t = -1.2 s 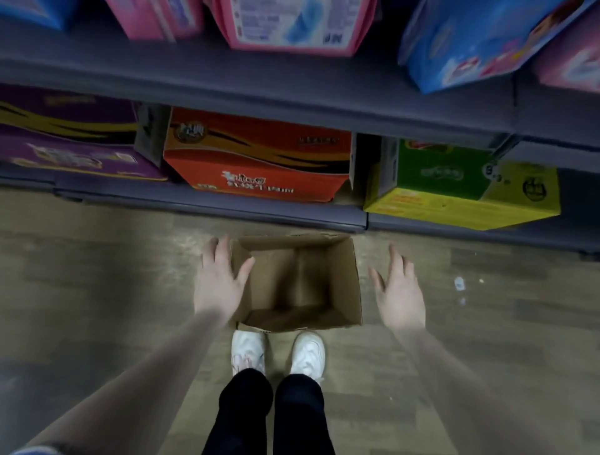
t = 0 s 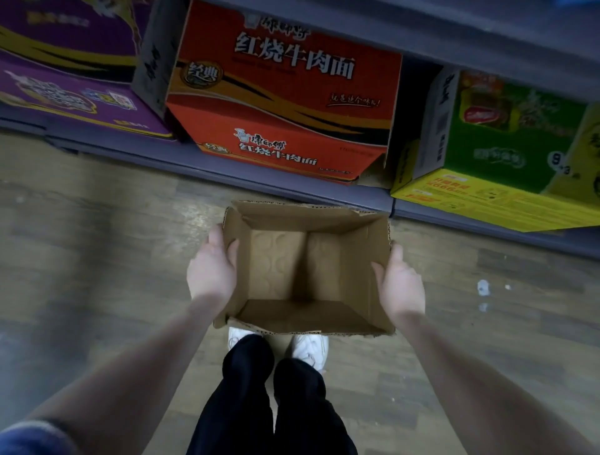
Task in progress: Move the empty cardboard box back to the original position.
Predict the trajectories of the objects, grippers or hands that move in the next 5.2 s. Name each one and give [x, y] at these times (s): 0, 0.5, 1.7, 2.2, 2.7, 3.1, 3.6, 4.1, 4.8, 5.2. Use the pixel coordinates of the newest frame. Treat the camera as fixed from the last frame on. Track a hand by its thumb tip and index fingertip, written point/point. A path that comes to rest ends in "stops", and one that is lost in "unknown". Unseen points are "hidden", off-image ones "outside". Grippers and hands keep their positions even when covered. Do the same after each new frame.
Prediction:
empty brown cardboard box: [306, 268] [267, 264] hidden hidden hidden hidden hidden hidden hidden hidden
left hand: [233, 239]/[216, 227] [102, 262]/[75, 257] unknown
right hand: [377, 261]/[393, 246] [379, 215]/[392, 156] unknown

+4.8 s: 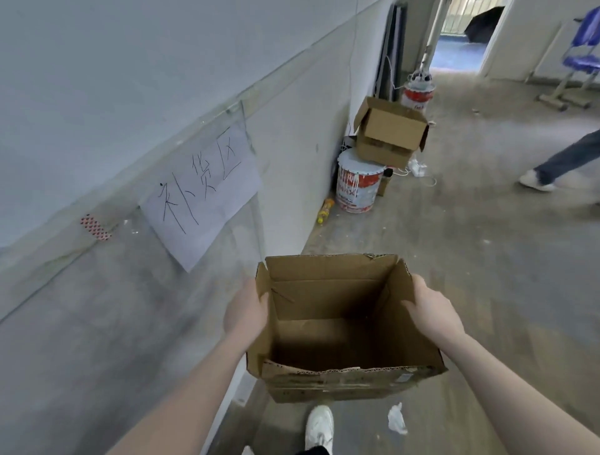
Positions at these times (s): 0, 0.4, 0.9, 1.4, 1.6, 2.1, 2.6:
empty brown cardboard box: [339, 326] [339, 246] [330, 238] [316, 288] [311, 307] [294, 326] [293, 325]
left hand: [264, 288]/[257, 279] [277, 234]/[271, 235] [288, 255]/[275, 258] [285, 319]/[263, 319] [284, 337]/[264, 338] [272, 359]/[255, 361] [270, 358]/[252, 359]
right hand: [404, 298]/[411, 275] [380, 219]/[381, 207] [342, 207]/[333, 196] [322, 257]/[308, 240] [318, 275]/[303, 261] [300, 293]/[287, 282] [300, 296]/[288, 284]

